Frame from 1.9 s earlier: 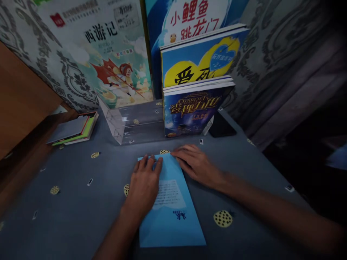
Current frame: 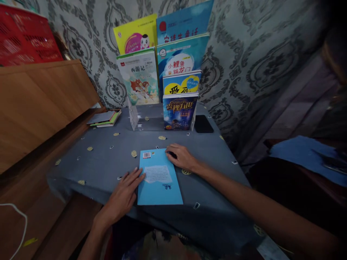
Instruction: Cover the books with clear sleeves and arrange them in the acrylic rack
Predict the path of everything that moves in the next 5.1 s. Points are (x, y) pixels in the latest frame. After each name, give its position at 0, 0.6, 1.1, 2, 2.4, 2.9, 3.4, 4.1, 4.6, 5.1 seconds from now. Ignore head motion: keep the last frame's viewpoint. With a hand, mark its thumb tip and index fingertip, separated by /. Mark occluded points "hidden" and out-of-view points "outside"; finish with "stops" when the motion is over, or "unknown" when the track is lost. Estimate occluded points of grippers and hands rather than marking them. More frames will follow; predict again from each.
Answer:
light blue paperback with a girl on the cover: (158, 174) (152, 176) (151, 145) (161, 156) stops
left hand: (131, 189)/(146, 173) (135, 178)/(139, 166) (139, 138)/(140, 140) (147, 143)/(150, 141) (147, 141)/(151, 139) (148, 141)/(151, 140) (169, 153)/(174, 149) (169, 177)/(177, 175) (153, 152)/(153, 145) (152, 149)/(152, 143)
right hand: (167, 153)/(164, 154) (164, 154)/(163, 158) (170, 143)/(164, 158) (168, 146)/(167, 150) (152, 150)/(150, 144) (176, 141)/(171, 140) (174, 143)/(170, 142) (173, 144)/(169, 142) (161, 160)/(160, 148) (168, 149)/(167, 140)

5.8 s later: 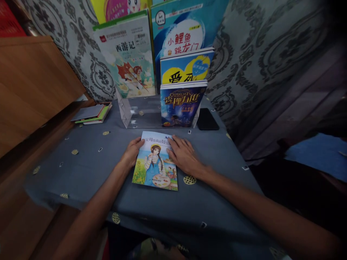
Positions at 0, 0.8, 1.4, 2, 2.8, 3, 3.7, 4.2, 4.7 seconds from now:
light blue paperback with a girl on the cover: (156, 160) (154, 152) (141, 158) (143, 156) (141, 157) (146, 154) stops
left hand: (147, 139)/(147, 137) (139, 132)/(143, 134) (147, 135)/(148, 135) (163, 160)/(164, 155) (135, 151)/(136, 147) (136, 152)/(136, 148) (148, 178)/(154, 170) (146, 175)/(154, 170) (147, 168)/(152, 168)
right hand: (168, 149)/(167, 139) (164, 149)/(162, 146) (172, 141)/(171, 141) (173, 144)/(168, 143) (164, 157)/(159, 154) (164, 152)/(158, 142) (161, 161)/(155, 160) (156, 180)/(148, 176) (158, 152)/(153, 146)

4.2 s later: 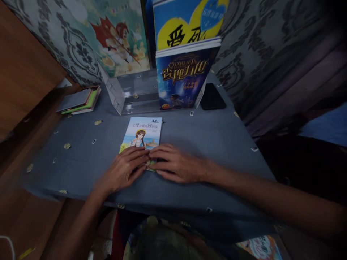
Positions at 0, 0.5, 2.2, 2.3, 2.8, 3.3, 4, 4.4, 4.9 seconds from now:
light blue paperback with a girl on the cover: (141, 142) (141, 142) (119, 118) (119, 119) (110, 111) (109, 96) (94, 28) (107, 47) (113, 67)
left hand: (146, 166)/(154, 159) (146, 159)/(151, 158) (86, 103)/(106, 109) (91, 109)/(109, 113) (91, 107)/(100, 114) (85, 89)/(93, 99) (55, 30)/(77, 54) (78, 46)/(92, 59) (92, 64)/(99, 67)
right hand: (157, 170)/(148, 167) (158, 139)/(151, 133) (133, 118)/(131, 118) (133, 122)/(132, 122) (113, 96)/(114, 99) (120, 77)/(115, 80) (125, 18)/(124, 25) (132, 36)/(128, 40) (129, 56)/(122, 27)

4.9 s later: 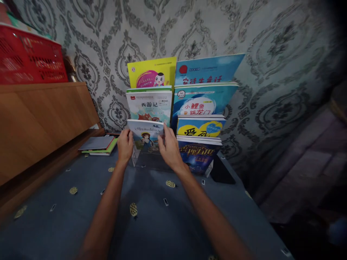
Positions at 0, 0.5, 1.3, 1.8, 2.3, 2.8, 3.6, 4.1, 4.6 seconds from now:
left hand: (131, 132)/(134, 133) (133, 131)/(135, 131) (134, 129)/(134, 128) (134, 129)/(134, 123) (133, 130)/(135, 123) (131, 128)/(131, 123) (123, 122)/(128, 123) (122, 133)/(123, 132) (113, 146)/(107, 145)

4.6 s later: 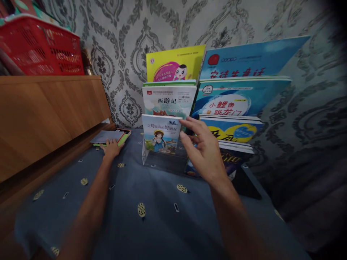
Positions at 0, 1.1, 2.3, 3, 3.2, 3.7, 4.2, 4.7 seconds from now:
thin gray notebook: (107, 137) (106, 139) (107, 153) (139, 208) (153, 225) (154, 220) (154, 217) (154, 217)
left hand: (123, 142)/(117, 140) (110, 147)/(113, 147) (101, 166)/(108, 158) (120, 216)/(135, 208) (132, 231)/(150, 228) (128, 220)/(145, 219) (150, 199)/(154, 187) (164, 228)/(175, 223)
right hand: (181, 132)/(175, 121) (176, 135)/(170, 128) (177, 142)/(165, 134) (133, 199)/(128, 197) (133, 212)/(124, 201) (160, 198)/(157, 182) (167, 200)/(163, 187) (174, 199)/(164, 186)

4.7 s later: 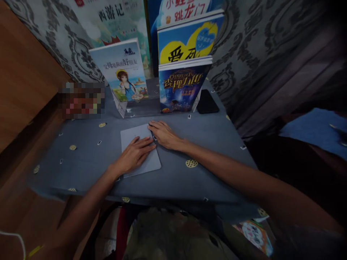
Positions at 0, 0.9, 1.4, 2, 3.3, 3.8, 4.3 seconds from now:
thin gray notebook: (139, 149) (139, 149) (139, 149) (139, 149) (136, 148) (132, 140) (131, 120)
left hand: (148, 152)/(156, 147) (150, 170)/(157, 162) (149, 169)/(158, 163) (152, 130)/(145, 127) (116, 163)/(131, 158) (122, 141)/(126, 135) (117, 109)/(119, 110)
right hand: (155, 134)/(146, 128) (156, 142)/(145, 142) (157, 143)/(147, 142) (163, 130)/(154, 124) (151, 157)/(147, 152) (153, 148)/(146, 140) (141, 120)/(141, 120)

